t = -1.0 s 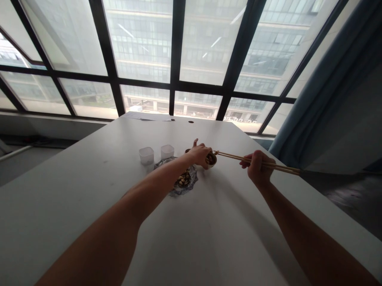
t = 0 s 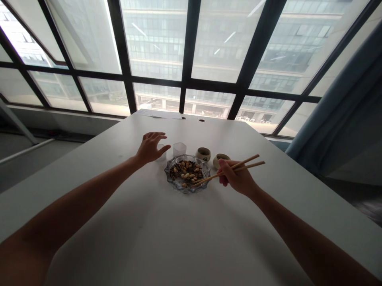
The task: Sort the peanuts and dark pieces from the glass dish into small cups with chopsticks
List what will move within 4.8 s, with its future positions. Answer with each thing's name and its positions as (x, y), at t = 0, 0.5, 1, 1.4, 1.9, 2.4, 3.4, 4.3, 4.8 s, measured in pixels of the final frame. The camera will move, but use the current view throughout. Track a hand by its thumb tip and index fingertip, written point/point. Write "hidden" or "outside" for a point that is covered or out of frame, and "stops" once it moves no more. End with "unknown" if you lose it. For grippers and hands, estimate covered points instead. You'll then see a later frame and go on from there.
pair of wooden chopsticks: (226, 172) (218, 167) (227, 160) (219, 166) (217, 168) (216, 172) (221, 161) (202, 152) (217, 157)
left hand: (170, 146)/(168, 138) (165, 154)/(153, 139) (164, 155)/(155, 144) (165, 155)/(156, 144) (165, 155)/(157, 145) (165, 155)/(157, 145) (164, 157)/(162, 144) (168, 159)/(163, 145) (168, 159)/(163, 145)
right hand: (220, 159)/(219, 175) (210, 157)/(211, 172) (214, 153)/(217, 163) (205, 162)/(208, 169) (202, 165)/(206, 171) (201, 167)/(206, 174) (218, 151)/(215, 159) (190, 144)/(190, 153) (203, 145)/(213, 164)

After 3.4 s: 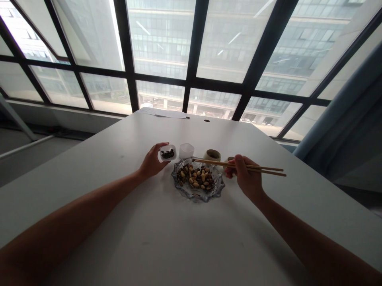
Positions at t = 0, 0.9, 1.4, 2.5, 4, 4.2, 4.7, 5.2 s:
pair of wooden chopsticks: (239, 166) (219, 156) (237, 162) (240, 169) (233, 172) (231, 172) (234, 167) (227, 173)
right hand: (236, 154)/(230, 164) (204, 146)/(202, 156) (221, 148)/(231, 170) (221, 161)/(226, 174) (214, 167)/(222, 178) (212, 167)/(222, 178) (217, 161)/(224, 171) (210, 169)/(215, 175)

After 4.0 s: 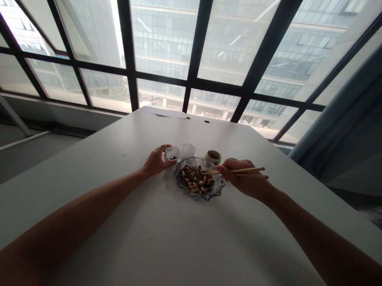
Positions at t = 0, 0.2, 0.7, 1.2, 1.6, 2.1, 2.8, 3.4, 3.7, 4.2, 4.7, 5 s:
pair of wooden chopsticks: (234, 172) (233, 172) (235, 168) (228, 174) (239, 172) (220, 177) (225, 166) (231, 169) (236, 168) (242, 181) (239, 165) (241, 168)
right hand: (216, 168)/(223, 178) (214, 168)/(223, 178) (219, 162)/(225, 172) (212, 169)/(216, 175) (233, 162)/(229, 171) (206, 179)/(207, 176) (211, 159)/(216, 171) (218, 158)/(221, 174) (223, 159)/(221, 169) (229, 171)/(228, 184) (226, 153)/(226, 168) (232, 153)/(227, 169)

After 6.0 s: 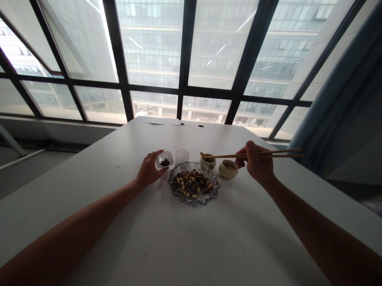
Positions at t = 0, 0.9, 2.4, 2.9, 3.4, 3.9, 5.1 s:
pair of wooden chopsticks: (252, 155) (243, 165) (227, 175) (226, 176) (226, 175) (229, 172) (206, 168)
right hand: (246, 139)/(238, 155) (230, 152)/(234, 173) (214, 167)/(215, 180) (214, 169)/(215, 181) (212, 169)/(214, 181) (218, 163)/(218, 176) (191, 160)/(190, 168)

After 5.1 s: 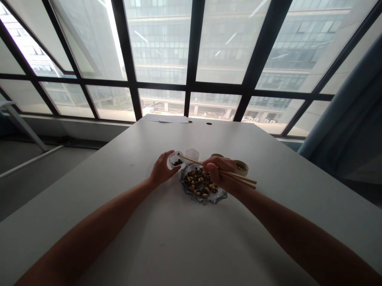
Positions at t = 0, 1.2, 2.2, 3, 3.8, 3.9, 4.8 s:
pair of wooden chopsticks: (217, 170) (227, 173) (225, 173) (242, 185) (206, 170) (220, 167) (240, 171)
right hand: (203, 163)/(201, 169) (215, 169)/(222, 179) (215, 167)/(220, 178) (234, 173)/(228, 180) (191, 170)/(193, 171) (207, 159)/(206, 169) (229, 163)/(227, 173)

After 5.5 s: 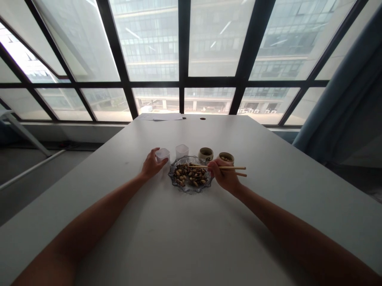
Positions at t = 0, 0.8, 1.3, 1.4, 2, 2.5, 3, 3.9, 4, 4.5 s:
pair of wooden chopsticks: (218, 168) (221, 171) (225, 164) (230, 163) (237, 160) (251, 153) (264, 149) (272, 151) (272, 149) (241, 158)
peanut: hidden hidden (192, 162) (195, 159) (202, 153) (213, 144) (225, 148) hidden hidden hidden
left hand: (167, 159)/(160, 149) (164, 159)/(156, 149) (162, 156)/(155, 145) (166, 153)/(160, 142) (186, 152)/(190, 137) (189, 153)/(189, 137) (216, 158)/(212, 142) (229, 167)/(226, 154) (229, 167)/(225, 154) (182, 143)/(180, 138)
right hand: (209, 162)/(210, 172) (217, 162)/(213, 173) (230, 152)/(221, 163) (233, 150)/(226, 161) (242, 148)/(232, 157) (257, 142)/(246, 152) (269, 136)/(265, 148) (275, 136)/(265, 150) (279, 135)/(265, 149) (233, 145)/(231, 162)

